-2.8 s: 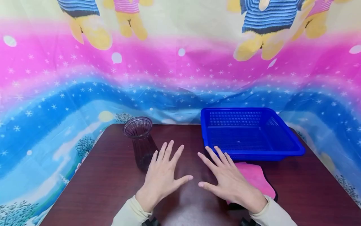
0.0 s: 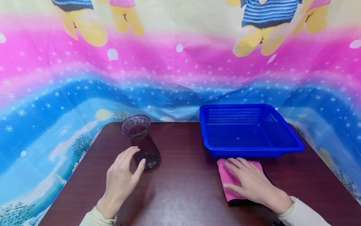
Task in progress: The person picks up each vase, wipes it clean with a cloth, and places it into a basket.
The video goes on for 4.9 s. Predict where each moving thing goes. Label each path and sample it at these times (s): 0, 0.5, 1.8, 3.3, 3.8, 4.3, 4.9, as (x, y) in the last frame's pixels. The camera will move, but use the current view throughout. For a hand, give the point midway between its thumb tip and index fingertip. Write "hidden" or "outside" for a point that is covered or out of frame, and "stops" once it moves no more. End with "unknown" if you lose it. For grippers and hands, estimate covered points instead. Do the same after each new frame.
pink cloth with black edging: (246, 180) (246, 180) (246, 180) (247, 180) (246, 179) (246, 179) (237, 178)
left hand: (142, 155) (137, 151) (132, 140) (141, 139) stops
right hand: (226, 175) (229, 175) (236, 177) (239, 177) (239, 178) (240, 179) (232, 174)

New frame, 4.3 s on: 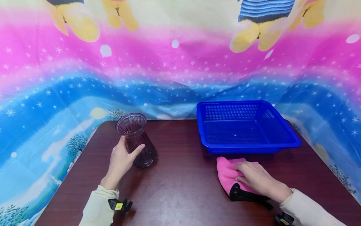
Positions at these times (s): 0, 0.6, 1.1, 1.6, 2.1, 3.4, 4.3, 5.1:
pink cloth with black edging: (243, 179) (236, 179) (223, 178) (210, 176) (205, 172) (184, 166) (170, 158) (163, 151)
right hand: (238, 177) (230, 171) (218, 171) (205, 170) (201, 166) (181, 161) (167, 154) (161, 146)

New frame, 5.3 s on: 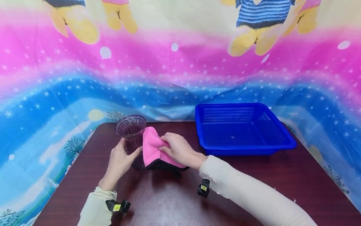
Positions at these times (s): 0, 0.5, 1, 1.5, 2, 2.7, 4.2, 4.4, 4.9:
pink cloth with black edging: (161, 151) (159, 149) (158, 148) (157, 148) (157, 149) (161, 156) (165, 164) stops
right hand: (160, 147) (158, 144) (157, 143) (155, 144) (156, 146) (162, 153) (164, 162) (165, 161) (164, 158)

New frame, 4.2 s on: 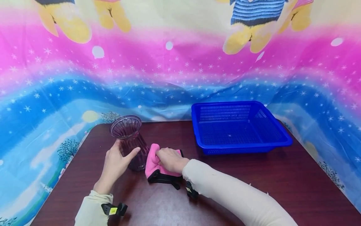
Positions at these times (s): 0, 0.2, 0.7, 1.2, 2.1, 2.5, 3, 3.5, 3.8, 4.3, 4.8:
pink cloth with black edging: (162, 164) (162, 164) (162, 162) (159, 158) (155, 151) (153, 148) (151, 147) (151, 147) (151, 147) (151, 148) (153, 149)
right hand: (161, 162) (162, 161) (160, 158) (157, 154) (152, 145) (151, 142) (150, 142) (150, 143) stops

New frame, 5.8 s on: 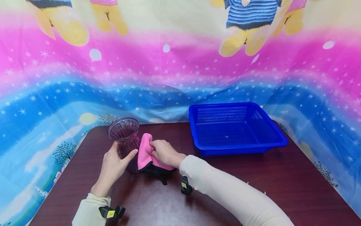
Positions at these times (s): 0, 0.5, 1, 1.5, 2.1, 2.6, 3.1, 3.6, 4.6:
pink cloth with black edging: (153, 156) (156, 159) (158, 162) (159, 163) (159, 165) (159, 165) (158, 163) (157, 161) (153, 156)
right hand: (153, 153) (155, 156) (157, 159) (157, 161) (159, 163) (159, 162) (158, 161) (156, 158) (151, 153)

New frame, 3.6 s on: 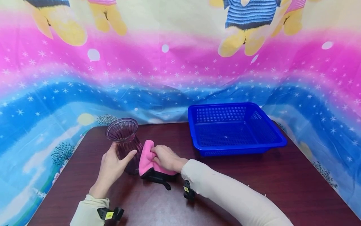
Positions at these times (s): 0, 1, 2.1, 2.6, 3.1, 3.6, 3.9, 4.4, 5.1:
pink cloth with black edging: (156, 162) (151, 157) (146, 150) (144, 150) (144, 150) (145, 150) (145, 150) (146, 151) (149, 154)
right hand: (155, 159) (150, 153) (145, 145) (146, 146) (146, 146) (145, 146) (146, 146) (146, 147) (149, 151)

